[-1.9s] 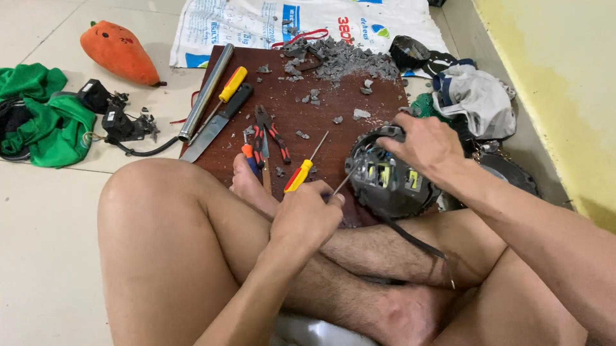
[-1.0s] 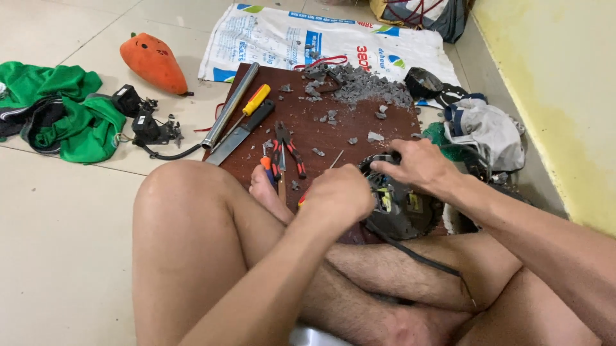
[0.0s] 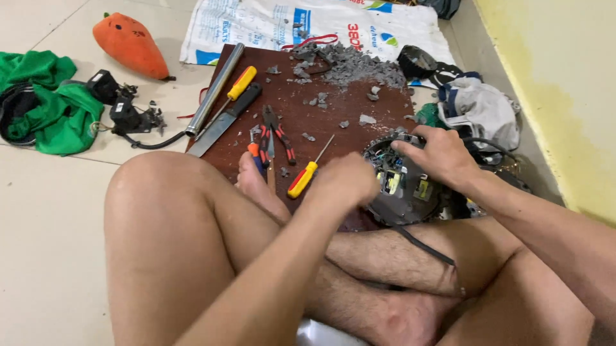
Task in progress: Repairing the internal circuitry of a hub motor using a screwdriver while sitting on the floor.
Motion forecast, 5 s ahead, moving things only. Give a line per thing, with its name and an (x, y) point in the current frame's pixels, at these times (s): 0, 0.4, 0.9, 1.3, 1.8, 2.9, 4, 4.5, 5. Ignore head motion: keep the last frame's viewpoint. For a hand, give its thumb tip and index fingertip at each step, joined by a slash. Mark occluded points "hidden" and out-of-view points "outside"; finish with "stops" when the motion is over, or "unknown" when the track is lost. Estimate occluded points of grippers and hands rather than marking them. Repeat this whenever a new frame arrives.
round grey motor housing with exposed circuit board and cable: (401, 183) (400, 178) (393, 178) (391, 182) (387, 179) (402, 181) (398, 189) (405, 191) (409, 156)
long screwdriver with dark blue handle: (385, 191) (386, 192) (366, 192) hidden hidden (336, 188) (327, 187) (355, 208) (325, 179)
left hand: (362, 184)/(360, 183) (390, 199)/(387, 189) (376, 198)/(379, 190) (339, 157)/(330, 165) (335, 177)/(339, 182) (332, 192)/(338, 191) (323, 190)/(329, 192) (357, 210)/(356, 209) (331, 183)/(334, 177)
right hand: (398, 140)/(412, 134) (403, 140)/(421, 140) (409, 145)/(431, 151) (391, 144)/(405, 147) (378, 142)/(394, 137) (381, 154)/(394, 156) (375, 168)/(384, 161) (392, 153)/(402, 159) (394, 120)/(417, 121)

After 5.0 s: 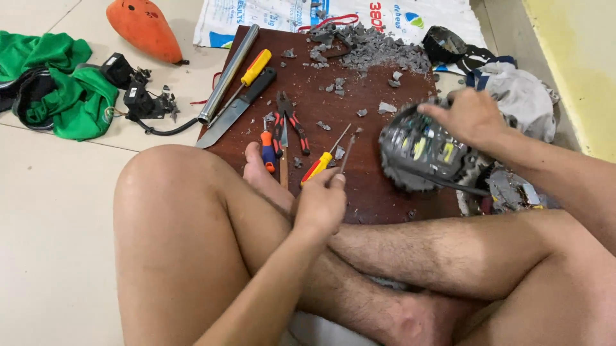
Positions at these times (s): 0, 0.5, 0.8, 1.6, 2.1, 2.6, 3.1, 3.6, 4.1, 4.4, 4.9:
round grey motor housing with exposed circuit board and cable: (432, 149) (402, 124) (400, 114) (437, 176) (416, 177) (412, 174) (409, 174) (406, 172) (412, 171) (403, 171) (407, 177)
long screwdriver with dark blue handle: (341, 173) (346, 173) (346, 177) (369, 180) hidden hidden hidden hidden (359, 186) (359, 189) (358, 195)
left hand: (347, 178)/(350, 171) (341, 175)/(344, 173) (343, 180)/(345, 177) (374, 181)/(376, 175) (358, 161)/(355, 157) (387, 174)/(382, 183) (347, 182)/(346, 187) (351, 176)/(342, 170) (359, 192)/(365, 185) (339, 160)/(329, 161) (357, 205)/(355, 198)
right hand: (417, 110)/(444, 111) (396, 148)/(394, 114) (394, 135)/(398, 101) (447, 154)/(448, 126) (403, 153)/(400, 125) (392, 144)/(387, 126) (399, 142)/(400, 123) (390, 140)/(384, 126) (407, 144)/(410, 128) (390, 140)/(387, 126) (401, 149)/(399, 134)

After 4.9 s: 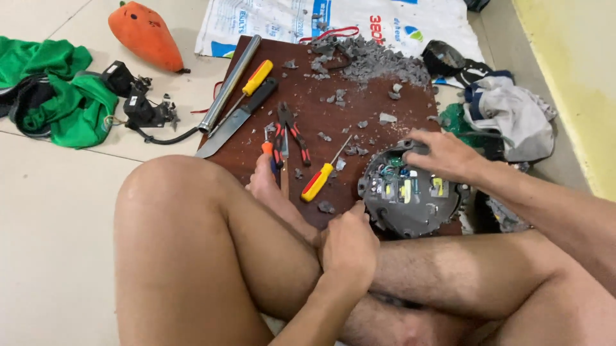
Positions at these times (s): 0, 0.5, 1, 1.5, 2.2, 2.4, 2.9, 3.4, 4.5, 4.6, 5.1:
round grey motor housing with exposed circuit board and cable: (411, 189) (408, 189) (412, 189) (391, 190) (383, 190) (382, 188) (386, 193) (391, 192) stops
long screwdriver with dark blue handle: (363, 208) (337, 175) (345, 173) (339, 180) (328, 180) (321, 189) (327, 199) (331, 199) (335, 185) (333, 188) (342, 189)
left hand: (362, 219)/(359, 210) (335, 176)/(329, 187) (338, 177)/(349, 180) (324, 182)/(333, 185) (313, 186)/(313, 190) (306, 194)/(314, 197) (310, 209)/(312, 209) (318, 206)/(330, 211) (325, 185)/(329, 190) (322, 191)/(327, 193) (330, 194)/(339, 190)
right hand: (405, 161)/(403, 146) (401, 160)/(398, 148) (407, 160)/(405, 147) (376, 161)/(374, 148) (396, 160)/(409, 165) (390, 152)/(406, 157) (388, 158)/(404, 157) (397, 155)/(410, 162) (391, 170)/(417, 152) (390, 175)/(417, 153) (395, 176)/(418, 152)

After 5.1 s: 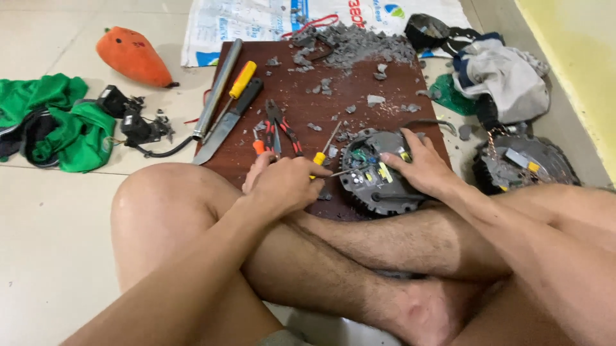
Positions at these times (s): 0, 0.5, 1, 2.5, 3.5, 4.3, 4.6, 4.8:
long screwdriver with dark blue handle: (327, 176) (318, 167) hidden hidden (322, 178) (363, 199) (340, 185) (322, 169)
left hand: (316, 182)/(326, 177) (312, 180)/(318, 173) (323, 199)/(325, 199) (331, 225)/(331, 217) (317, 161)/(320, 183) (372, 191)/(362, 184) (344, 202)/(340, 197) (320, 192)/(318, 195)
right hand: (380, 156)/(403, 130) (375, 160)/(391, 125) (372, 159)/(379, 119) (374, 161)/(391, 129) (378, 162)/(393, 131) (381, 153)/(402, 122) (384, 154)/(409, 130) (380, 162)/(401, 130)

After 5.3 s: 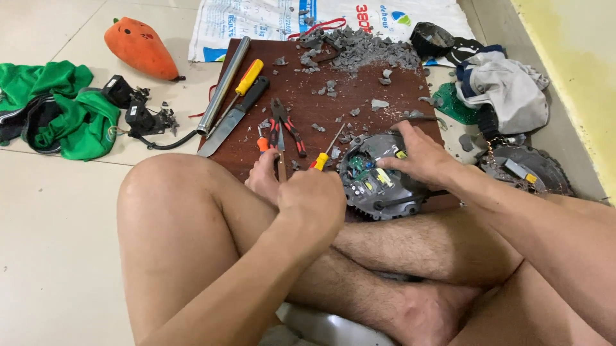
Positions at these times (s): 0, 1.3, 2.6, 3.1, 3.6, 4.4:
long screwdriver with dark blue handle: hidden (320, 172) (314, 170) (313, 162) (316, 171) (316, 179)
left hand: (325, 197)/(325, 200) (310, 184)/(308, 178) (313, 166)/(313, 173) (313, 167)/(318, 156) (313, 179)/(322, 163) (318, 186)/(327, 172)
right hand: (378, 164)/(392, 130) (376, 165)/(390, 132) (376, 164)/(393, 133) (350, 160)/(358, 151) (354, 163)/(359, 162) (400, 139)/(407, 131)

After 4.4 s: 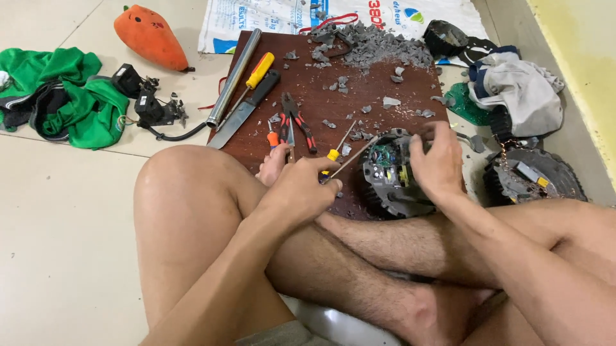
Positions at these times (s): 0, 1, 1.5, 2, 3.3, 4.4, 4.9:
round grey motor housing with exposed circuit board and cable: (402, 174) (392, 175) (390, 176) (392, 175) (409, 170) (412, 171) (406, 174)
long screwdriver with dark blue handle: (332, 176) (348, 178) (334, 182) (339, 182) (354, 182) (363, 182) (350, 185)
left hand: (335, 182)/(343, 169) (338, 200)/(340, 195) (317, 184)/(308, 182) (340, 187)/(330, 192) (352, 180)/(355, 181) (355, 197)/(358, 197) (333, 200)/(334, 196)
right hand: (416, 138)/(423, 130) (371, 167)/(408, 130) (360, 175)/(394, 127) (365, 174)/(398, 123) (387, 170)/(413, 121) (386, 167)/(418, 124) (383, 173)/(411, 126)

